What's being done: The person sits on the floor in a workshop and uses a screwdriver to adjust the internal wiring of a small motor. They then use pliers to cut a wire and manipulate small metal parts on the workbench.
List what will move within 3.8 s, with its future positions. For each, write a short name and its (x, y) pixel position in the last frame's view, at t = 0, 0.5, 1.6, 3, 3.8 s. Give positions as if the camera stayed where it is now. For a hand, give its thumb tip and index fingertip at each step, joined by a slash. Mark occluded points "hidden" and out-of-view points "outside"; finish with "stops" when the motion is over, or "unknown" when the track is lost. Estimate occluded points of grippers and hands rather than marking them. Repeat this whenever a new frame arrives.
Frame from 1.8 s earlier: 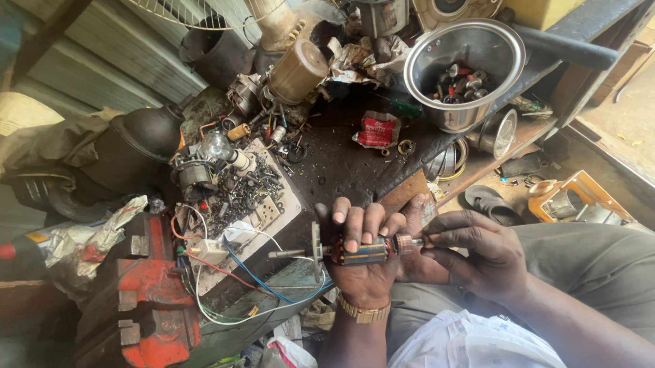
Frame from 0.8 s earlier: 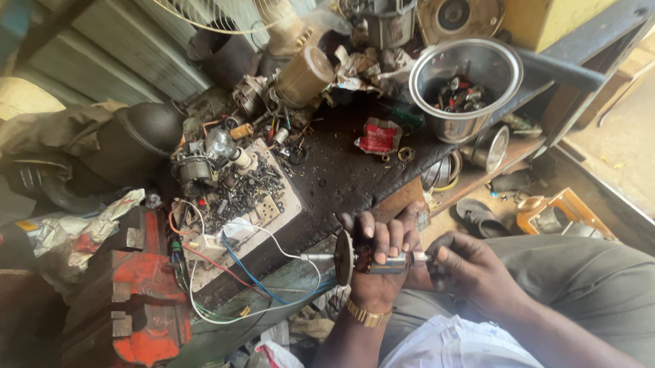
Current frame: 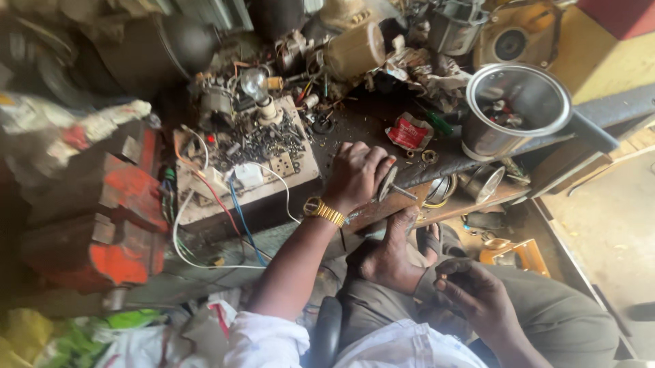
left hand: (393, 157)/(381, 160) (390, 161)/(378, 163) (387, 168)/(377, 173) (381, 167)/(374, 167) (378, 160)/(374, 162)
right hand: (445, 288)/(444, 275) (438, 225)/(440, 209) (408, 208)/(408, 198) (401, 201)/(409, 195) (399, 171)/(392, 160)

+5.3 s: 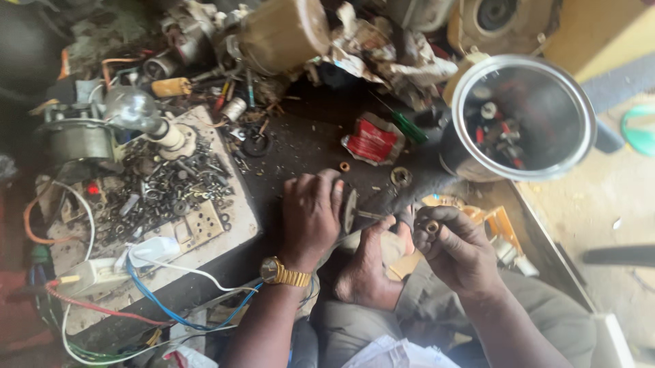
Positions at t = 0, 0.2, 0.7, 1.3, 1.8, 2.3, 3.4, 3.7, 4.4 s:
small bronze bushing: (432, 226) (429, 234) (403, 223) (377, 221) (364, 221) (363, 220) stops
right hand: (445, 232)/(436, 215) (439, 238)/(429, 225) (405, 235)/(406, 219) (381, 230)/(380, 215) (370, 230)/(369, 216) (368, 229)/(368, 215) (366, 226)/(368, 213) (364, 224)/(365, 212) (362, 230)/(367, 206)

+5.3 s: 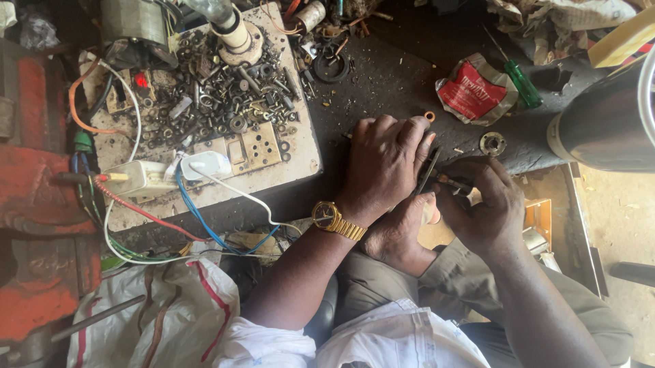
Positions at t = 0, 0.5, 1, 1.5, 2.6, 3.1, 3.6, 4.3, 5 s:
motor armature with shaft and fan disc: (416, 166) (418, 165) (424, 163) (422, 165) (432, 155) (409, 115) (388, 115) (413, 125) (413, 125)
steel mixer jar holding small parts: (616, 114) (616, 114) (616, 114) (616, 114) (616, 114) (616, 114) (652, 114) (476, 293) (447, 301)
small bronze bushing: (443, 178) (448, 178) (451, 176) (449, 178) hidden (441, 126) (419, 125) (450, 132) (450, 132)
left hand: (433, 138)/(426, 124) (434, 138)/(427, 124) (441, 135)/(433, 121) (440, 136)/(433, 122) (439, 122)/(434, 111) (420, 76)/(406, 64) (404, 70)/(390, 60) (412, 245)/(430, 247) (403, 272)/(407, 269)
right hand: (438, 187)/(451, 171) (470, 194)/(500, 163) (454, 198)/(465, 172) (445, 191)/(450, 173) (444, 184)/(460, 154) (633, 191)/outside (642, 195)/outside outside/(513, 355) (490, 347)/(491, 297)

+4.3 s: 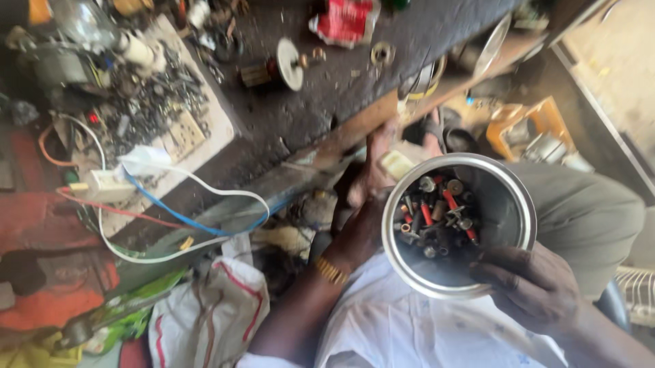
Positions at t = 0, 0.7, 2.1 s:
steel mixer jar holding small parts: (458, 225) (447, 246) (453, 254)
left hand: (380, 196)/(404, 195) (398, 230)/(403, 227) (401, 213)/(413, 191)
right hand: (488, 283)/(478, 264) (476, 271)/(471, 224) (553, 223)/(477, 199)

